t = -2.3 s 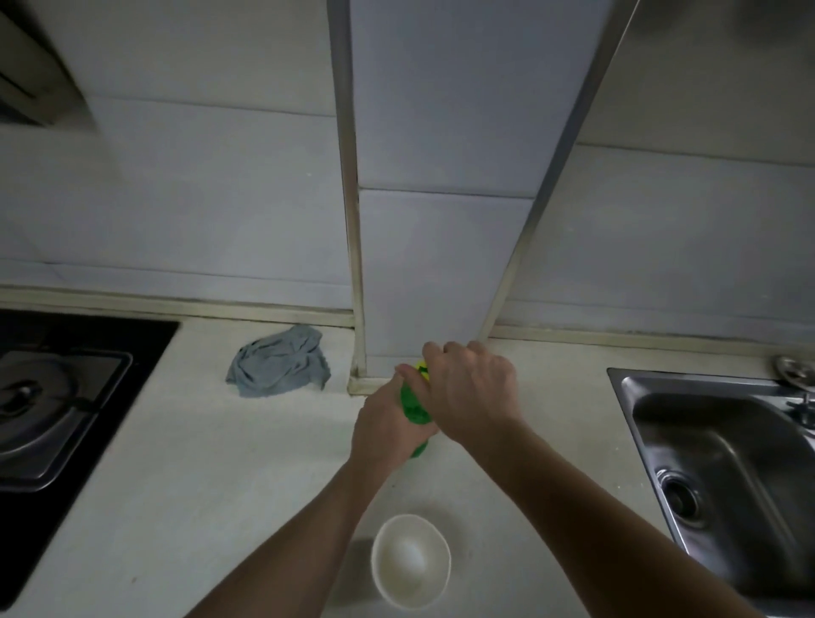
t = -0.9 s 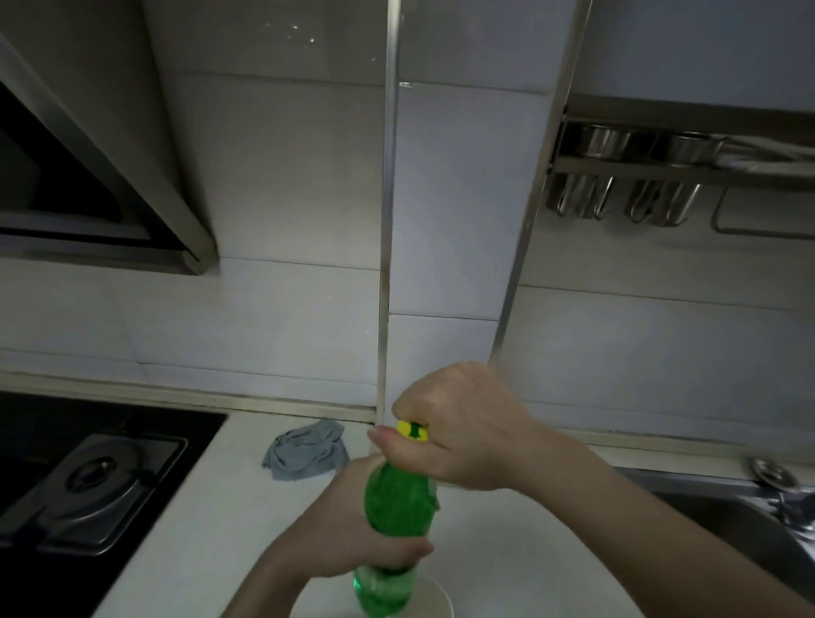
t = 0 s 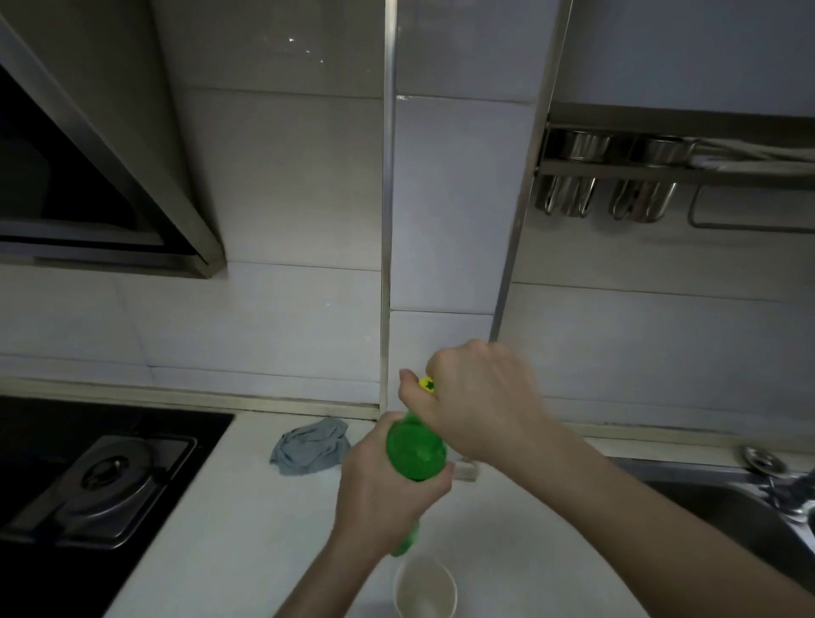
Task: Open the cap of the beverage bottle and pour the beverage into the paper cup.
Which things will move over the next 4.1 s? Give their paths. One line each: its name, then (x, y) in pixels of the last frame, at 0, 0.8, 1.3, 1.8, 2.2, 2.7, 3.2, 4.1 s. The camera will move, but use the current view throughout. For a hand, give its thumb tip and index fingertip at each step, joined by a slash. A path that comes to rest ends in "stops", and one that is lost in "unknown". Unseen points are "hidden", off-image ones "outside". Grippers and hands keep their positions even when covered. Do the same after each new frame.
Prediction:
green plastic soda bottle: (413, 471) (396, 468) (385, 482) (356, 578) outside outside outside outside
yellow bottle cap: (428, 384) (412, 377) (434, 395) (506, 558) (511, 578) stops
left hand: (456, 469)/(428, 442) (447, 465)/(423, 433) (426, 482)/(391, 434) (395, 587)/(366, 530) outside/(378, 592) outside/(379, 592) outside/(371, 594) outside/(369, 587)
right hand: (399, 362)/(457, 391) (374, 372)/(383, 376) (426, 404)/(427, 393) (501, 573)/(506, 557) (510, 589)/(510, 565) stops

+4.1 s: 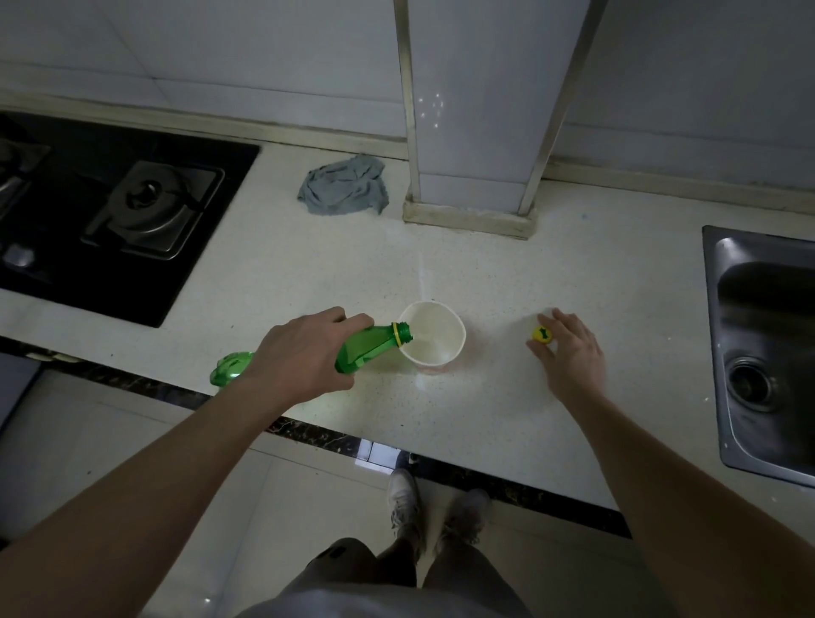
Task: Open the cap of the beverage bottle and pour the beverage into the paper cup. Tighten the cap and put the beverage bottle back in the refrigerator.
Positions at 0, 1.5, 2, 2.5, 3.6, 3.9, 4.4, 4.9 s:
green plastic soda bottle: (312, 356) (301, 357) (305, 355) (319, 359) (349, 164) (360, 150) (383, 152) (423, 166)
yellow bottle cap: (542, 334) (541, 335) (542, 334) (543, 338) outside outside outside outside
left hand: (351, 369)/(372, 320) (343, 372)/(363, 322) (347, 368)/(369, 319) (363, 371)/(372, 320) (405, 160)/(375, 68) (422, 151)/(405, 38) (438, 162)/(438, 60) (468, 193)/(507, 71)
right hand: (532, 346)/(543, 319) (533, 347)/(544, 320) (533, 346)/(544, 319) (537, 347)/(544, 319) outside outside outside outside

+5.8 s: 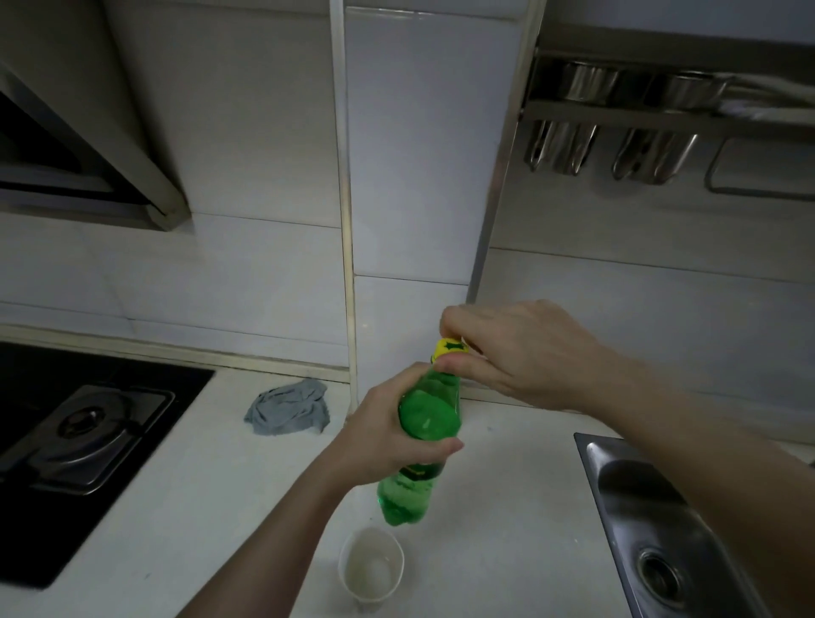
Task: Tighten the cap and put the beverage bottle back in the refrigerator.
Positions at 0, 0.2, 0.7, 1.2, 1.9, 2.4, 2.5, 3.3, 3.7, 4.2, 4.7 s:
green plastic soda bottle: (422, 437) (433, 444) (431, 430) (425, 439) (412, 439) (452, 433) (456, 429) (403, 433) (287, 468) outside hidden
yellow bottle cap: (450, 349) (470, 340) (464, 346) (463, 356) (445, 371) (453, 382) (455, 376) (401, 365) (268, 388) outside hidden
left hand: (464, 441)/(457, 377) (480, 446)/(472, 386) (479, 433)/(464, 372) (465, 450)/(468, 386) (451, 445)/(437, 391) (484, 435)/(459, 402) (488, 430)/(463, 396) (441, 430)/(412, 391) (331, 460)/(279, 425) outside unknown
right hand: (436, 356)/(454, 341) (435, 329)/(488, 354) (428, 337)/(490, 358) (428, 342)/(478, 359) (421, 367)/(462, 392) (465, 457)/(472, 438) (460, 483)/(467, 444) (394, 511)/(410, 469) (302, 559)/(306, 504) outside outside

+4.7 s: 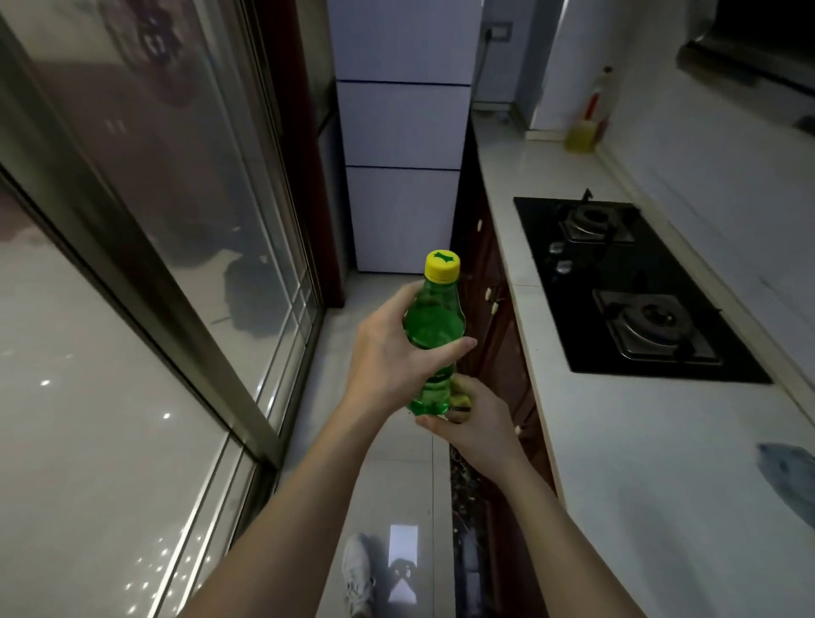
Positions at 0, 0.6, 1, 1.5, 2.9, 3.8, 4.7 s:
green plastic soda bottle: (434, 340) (373, 205) (382, 168) (411, 126) (345, 10) outside outside
yellow bottle cap: (442, 265) (380, 150) (388, 123) (413, 92) outside outside outside
white upper refrigerator door: (405, 38) (405, 38) (405, 38) (405, 38) (405, 38) outside outside
left hand: (476, 342)/(441, 292) (392, 191)/(374, 165) (401, 151)/(385, 134) (428, 111)/(410, 98) outside outside outside
right hand: (418, 418)/(430, 382) (363, 269)/(379, 249) (373, 221)/(385, 212) (405, 167)/(409, 160) (343, 49)/(348, 40) outside outside

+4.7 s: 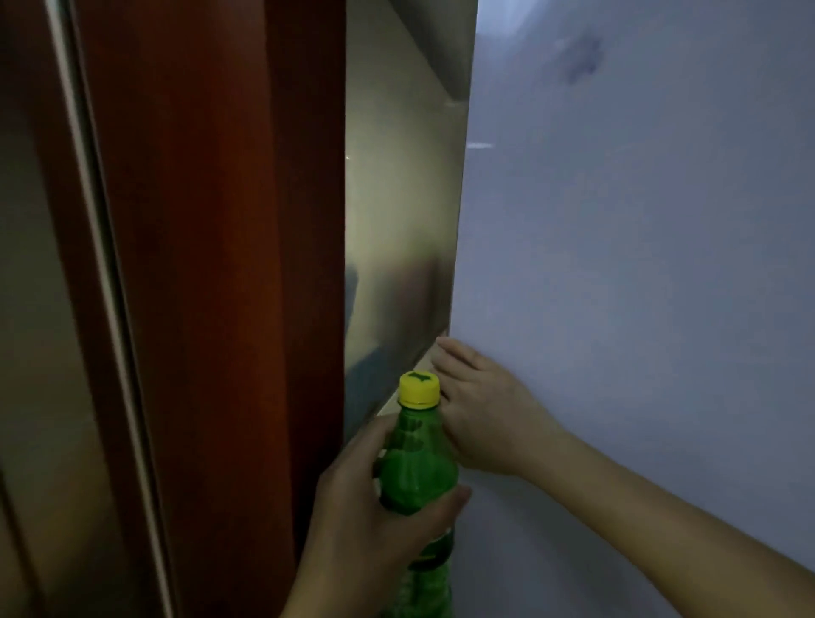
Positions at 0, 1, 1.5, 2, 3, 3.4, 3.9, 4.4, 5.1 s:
green plastic soda bottle: (419, 510) hidden hidden outside (632, 368) (619, 334) (606, 318) (585, 314) (586, 317)
yellow bottle cap: (419, 389) hidden hidden outside (650, 289) (629, 269) (615, 264) (594, 264) (596, 265)

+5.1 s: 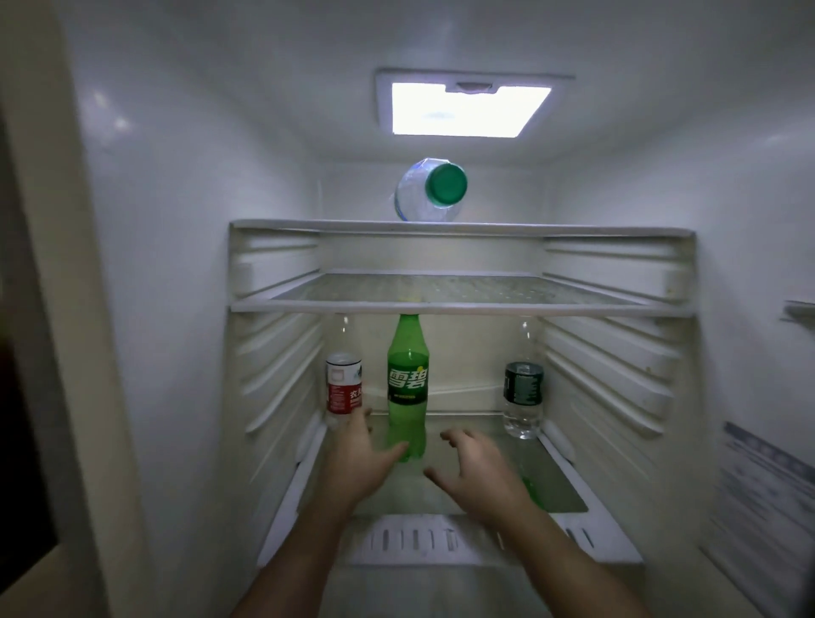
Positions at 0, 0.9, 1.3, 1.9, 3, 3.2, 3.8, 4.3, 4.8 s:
white upper refrigerator door: hidden hidden hidden hidden hidden hidden outside (444, 561) outside
left hand: (408, 445)/(370, 407) outside/(431, 609) unknown
right hand: (420, 465)/(439, 426) outside/(491, 608) unknown

